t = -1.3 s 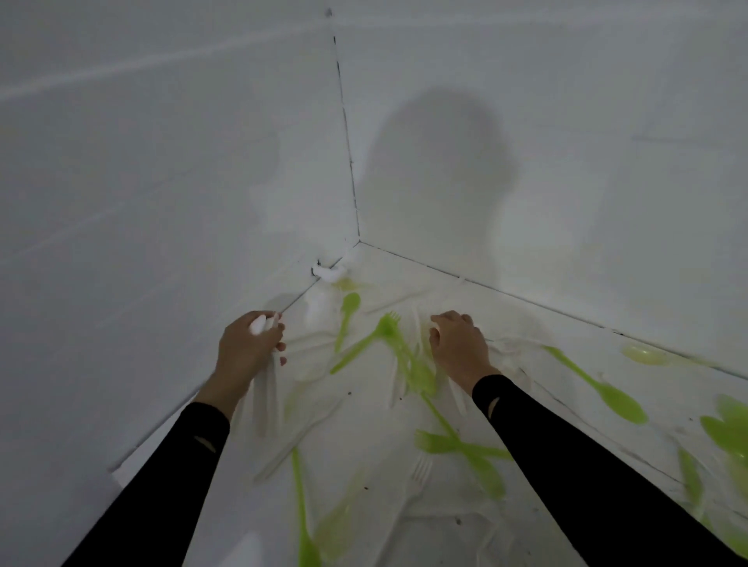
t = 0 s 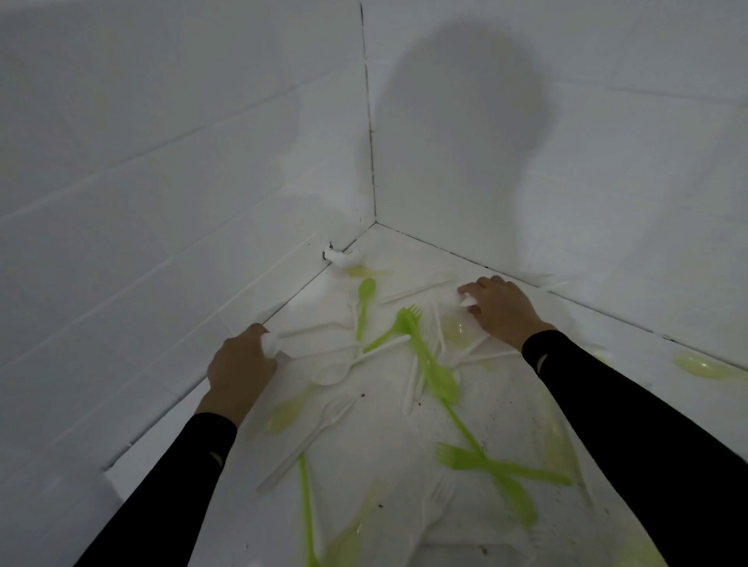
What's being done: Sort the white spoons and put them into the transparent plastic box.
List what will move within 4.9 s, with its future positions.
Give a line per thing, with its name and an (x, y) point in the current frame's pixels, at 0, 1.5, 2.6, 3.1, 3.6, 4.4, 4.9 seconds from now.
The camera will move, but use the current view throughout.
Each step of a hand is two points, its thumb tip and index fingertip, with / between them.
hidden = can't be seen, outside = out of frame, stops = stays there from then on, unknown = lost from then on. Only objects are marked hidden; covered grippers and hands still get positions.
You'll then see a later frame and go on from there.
stack of white plastic spoons: (269, 346) (335, 379) (457, 441) outside hidden hidden hidden
small bunch of white plastic spoons: (467, 302) (447, 339) (625, 387) hidden hidden hidden hidden
left hand: (271, 357)/(264, 341) (343, 391)/(345, 380) (503, 391)/(508, 360) unknown
right hand: (471, 304)/(462, 287) (443, 342)/(460, 341) (572, 417)/(573, 380) outside unknown

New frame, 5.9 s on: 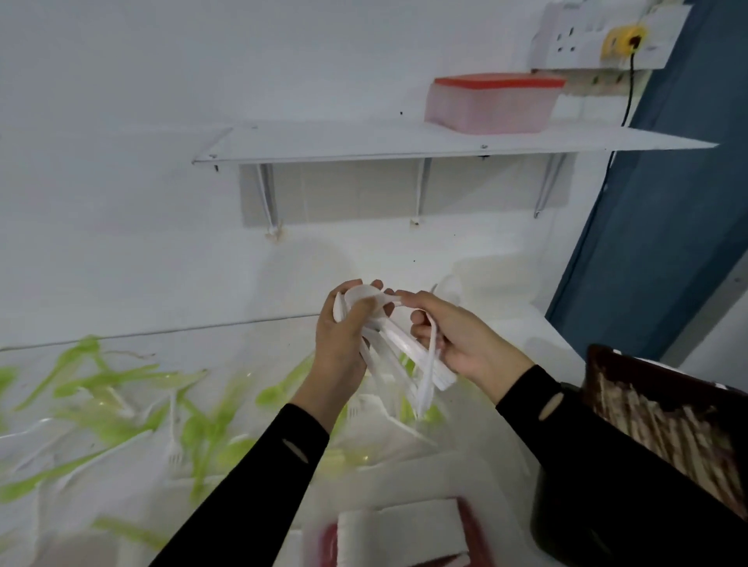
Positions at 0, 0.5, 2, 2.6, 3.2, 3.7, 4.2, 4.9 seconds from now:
stack of white plastic spoons: (388, 341) (423, 364) (430, 374) (427, 375) (430, 367) (430, 366) (431, 367) (414, 350)
small bunch of white plastic spoons: (432, 339) (492, 363) hidden hidden hidden hidden hidden hidden
left hand: (376, 299)/(366, 286) (413, 302)/(408, 305) (427, 337)/(419, 320) (382, 313)/(414, 324) (441, 331)/(415, 308) (420, 315)/(416, 323) (429, 323)/(411, 316) (408, 319)/(392, 316)
right hand: (399, 300)/(395, 302) (462, 335)/(473, 337) (438, 353)/(431, 335) (429, 393)/(419, 337) (426, 363)/(426, 331) (427, 386)/(422, 330) (425, 395)/(420, 333) (424, 380)/(428, 350)

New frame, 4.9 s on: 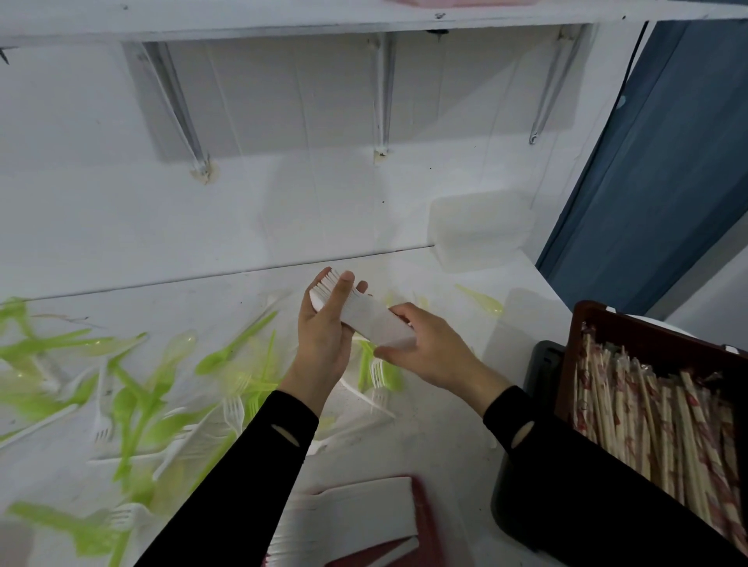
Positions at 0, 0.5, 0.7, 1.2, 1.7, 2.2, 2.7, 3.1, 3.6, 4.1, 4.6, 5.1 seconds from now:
stack of white plastic spoons: (365, 313) (369, 309) (359, 313) (348, 337) (351, 457) (349, 554) (329, 553) (331, 550) (333, 552) (331, 556) (332, 553) (355, 556)
left hand: (355, 278)/(341, 272) (365, 285)/(343, 265) (363, 303)/(330, 273) outside/(338, 555) outside/(324, 543) (309, 553)/(327, 552) (315, 565)/(321, 557) (318, 557)/(328, 550) outside/(311, 543) outside/(305, 548) outside/(273, 556) (349, 415)/(341, 416)
right hand: (375, 349)/(384, 313) (378, 345)/(390, 297) (369, 350)/(377, 304) (355, 426)/(342, 361) outside/(327, 497) outside outside outside/(329, 550) outside/(357, 547) outside outside (360, 438)/(352, 442)

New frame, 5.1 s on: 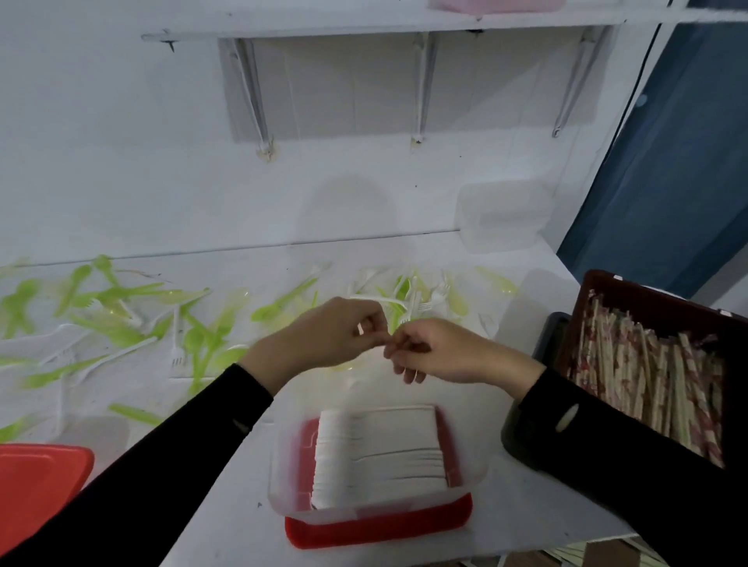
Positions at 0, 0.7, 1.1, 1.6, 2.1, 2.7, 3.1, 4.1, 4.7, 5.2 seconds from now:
bunch of white plastic forks: hidden hidden hidden hidden (375, 220) (342, 350) (337, 337) (337, 334) (338, 231) (377, 236)
small bunch of white plastic forks: hidden hidden hidden hidden (463, 259) (420, 295) (431, 293) (456, 272) (456, 297) (440, 303)
left hand: (388, 337)/(381, 338) (409, 291)/(425, 296) (427, 319)/(420, 305) (423, 244)/(414, 237) (389, 213)/(382, 219) (341, 378)/(350, 354) (338, 337)/(351, 332) (335, 339)/(336, 333) (338, 211)/(345, 193) (371, 210)/(375, 203)
right hand: (396, 357)/(389, 359) (477, 316)/(484, 311) (481, 290)/(472, 288) (431, 289)/(454, 292) (449, 246)/(459, 247) (401, 313)/(413, 302) (415, 311)/(428, 301) (455, 243)/(457, 245) (458, 266)/(454, 271) (425, 311)/(447, 305)

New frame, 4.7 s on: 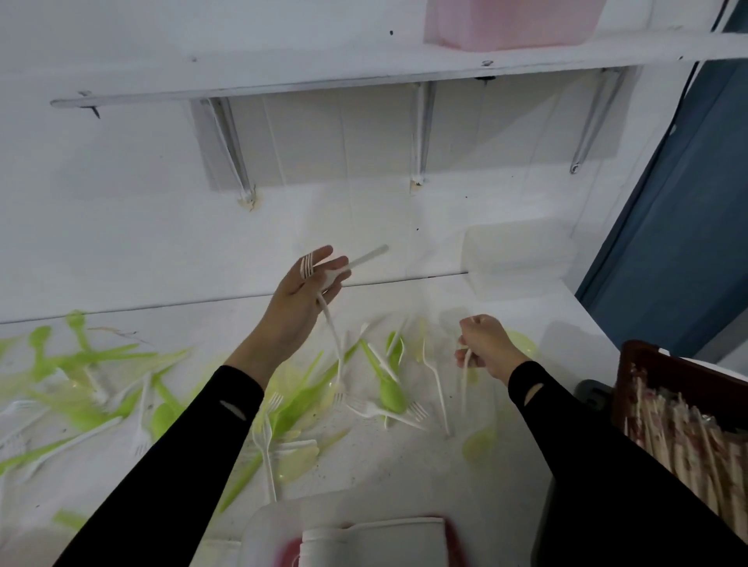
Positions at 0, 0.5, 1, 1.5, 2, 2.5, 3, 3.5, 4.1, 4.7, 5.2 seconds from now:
bunch of white plastic forks: (325, 298) (372, 298) (361, 334) (359, 348) (358, 350) (372, 366) (377, 362) (339, 356) (284, 413) (335, 344) (318, 356)
small bunch of white plastic forks: (466, 365) (448, 369) (463, 359) (434, 359) (415, 346) (398, 353) (415, 371) (452, 366) (435, 410) (471, 301) (447, 344)
left hand: (324, 274)/(333, 254) (364, 268)/(369, 260) (350, 309)/(355, 300) (342, 322)/(348, 312) (353, 298)/(363, 313) (371, 314)/(380, 318) (402, 306)/(405, 333) (344, 290)/(340, 307) (366, 404)/(345, 386) (328, 308)/(330, 298) (306, 292)/(308, 308)
right hand: (468, 326)/(463, 333) (431, 379)/(456, 370) (461, 361)/(467, 360) (404, 341)/(401, 355) (391, 336)/(394, 341) (373, 353)/(378, 339) (392, 327)/(379, 336) (415, 316)/(418, 328) (410, 415)/(432, 414) (454, 286)/(461, 295) (440, 308)/(428, 313)

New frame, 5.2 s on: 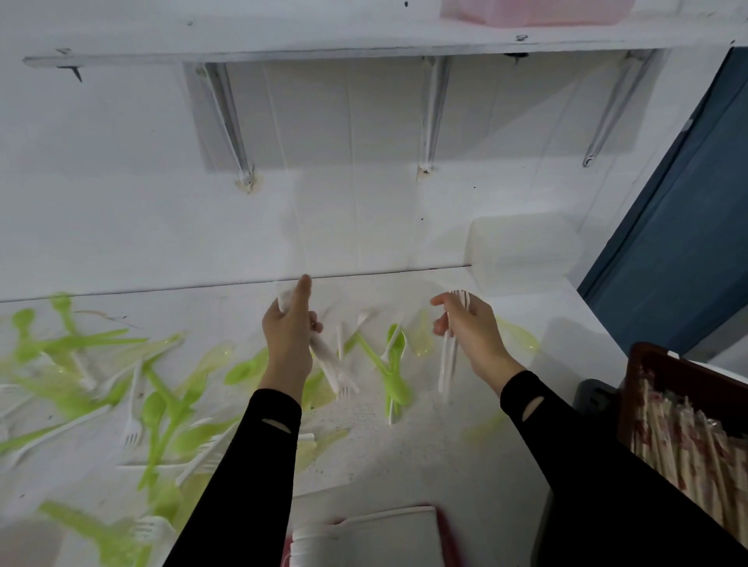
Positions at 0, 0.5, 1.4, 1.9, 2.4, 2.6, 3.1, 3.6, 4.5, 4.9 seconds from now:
bunch of white plastic forks: (318, 348) (348, 366) (341, 340) (326, 332) (349, 314) (358, 316) (354, 317) (373, 364) (382, 374) (385, 371)
small bunch of white plastic forks: (451, 339) (415, 339) (450, 342) (440, 339) (444, 346) (457, 346) (424, 301) (421, 325) (409, 335) (431, 369)
left hand: (307, 281)/(309, 298) (336, 364)/(354, 361) (363, 333)/(352, 328) (340, 308)/(335, 308) (363, 321)/(352, 311) (368, 320)/(358, 304) (385, 278)/(378, 273) (386, 304)/(389, 313) (372, 300)/(387, 318) (375, 302)/(391, 312)
right hand: (445, 302)/(433, 306) (398, 341)/(416, 343) (395, 358)/(373, 333) (414, 338)/(409, 334) (417, 345)/(409, 346) (426, 340)/(419, 342) (408, 287)/(410, 299) (396, 315)/(401, 323) (388, 331)/(399, 336) (386, 334)/(402, 353)

